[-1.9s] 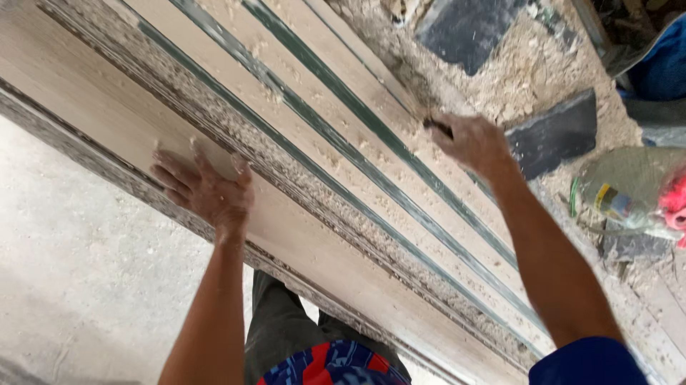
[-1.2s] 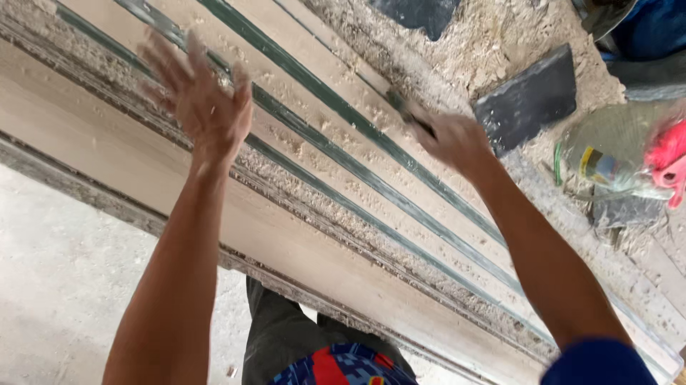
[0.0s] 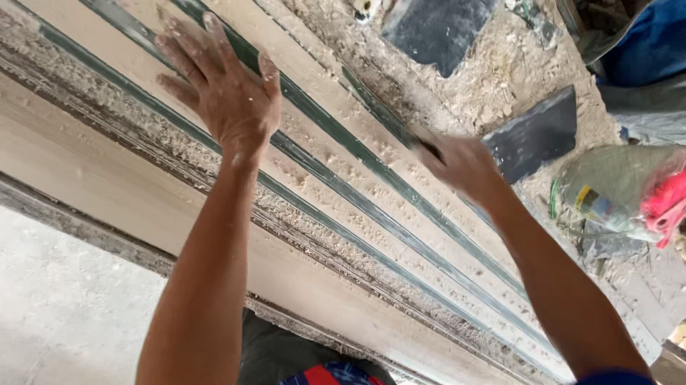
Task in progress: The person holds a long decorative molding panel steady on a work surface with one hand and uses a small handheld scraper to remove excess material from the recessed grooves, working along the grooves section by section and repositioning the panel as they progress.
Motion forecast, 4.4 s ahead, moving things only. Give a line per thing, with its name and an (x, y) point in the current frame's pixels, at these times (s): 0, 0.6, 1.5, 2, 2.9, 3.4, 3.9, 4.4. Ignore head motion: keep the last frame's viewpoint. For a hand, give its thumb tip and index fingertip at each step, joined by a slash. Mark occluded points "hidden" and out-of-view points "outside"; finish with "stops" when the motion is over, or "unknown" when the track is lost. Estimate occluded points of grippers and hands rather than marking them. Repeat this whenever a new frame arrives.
small dark handheld scraper: (426, 147) (375, 108) (338, 74) (361, 88) (280, 4) outside outside outside
left hand: (265, 47)/(206, 17) (264, 50)/(204, 15) outside outside outside outside outside outside
right hand: (416, 144)/(416, 132) (365, 108)/(365, 91) (334, 86)/(342, 72) (353, 95)/(355, 73) (286, 15)/outside outside outside outside

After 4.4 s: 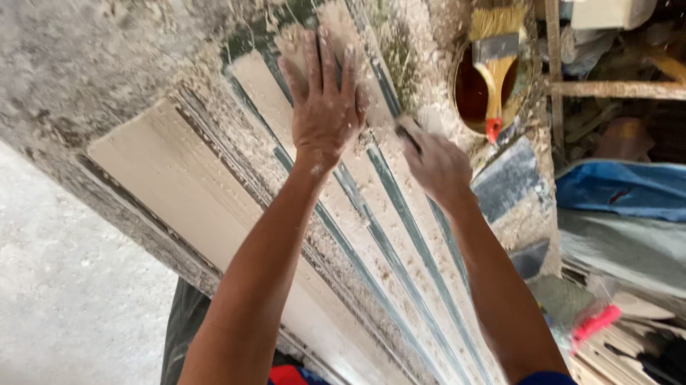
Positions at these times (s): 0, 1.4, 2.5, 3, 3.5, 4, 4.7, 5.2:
small dark handheld scraper: (407, 136) (366, 11) (435, 197) (426, 264) (396, 194) (396, 176) (384, 145) (376, 131)
left hand: (366, 74)/(354, 31) (366, 73)/(354, 26) (358, 93)/(347, 53) (359, 91)/(346, 54) unknown
right hand: (401, 135)/(404, 114) (368, 16)/outside (430, 198)/(429, 184) (422, 255)/(428, 238) (393, 195)/(390, 171) (391, 183)/(393, 158) (385, 156)/(383, 131) (377, 146)/(379, 123)

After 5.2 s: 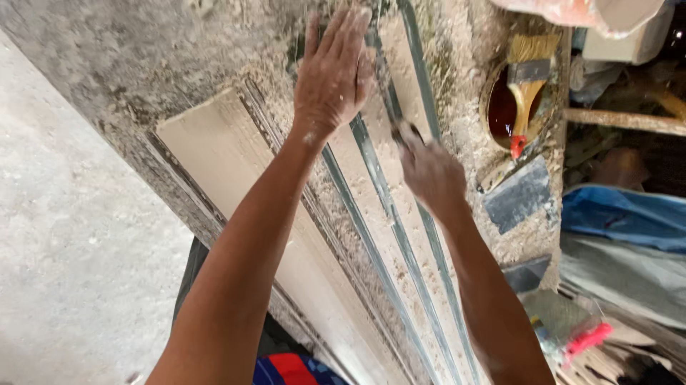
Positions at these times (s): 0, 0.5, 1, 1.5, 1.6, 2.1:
small dark handheld scraper: (404, 134) (409, 137) (397, 104) (374, 46) (380, 69) (410, 168)
left hand: (377, 44)/outside (377, 47)/outside (367, 41)/outside (365, 39)/outside stops
right hand: (404, 147)/(407, 126) (405, 146)/(407, 123) (391, 105)/(395, 87) (368, 68)/(381, 51) (370, 79)/(382, 58) (408, 172)/(410, 150)

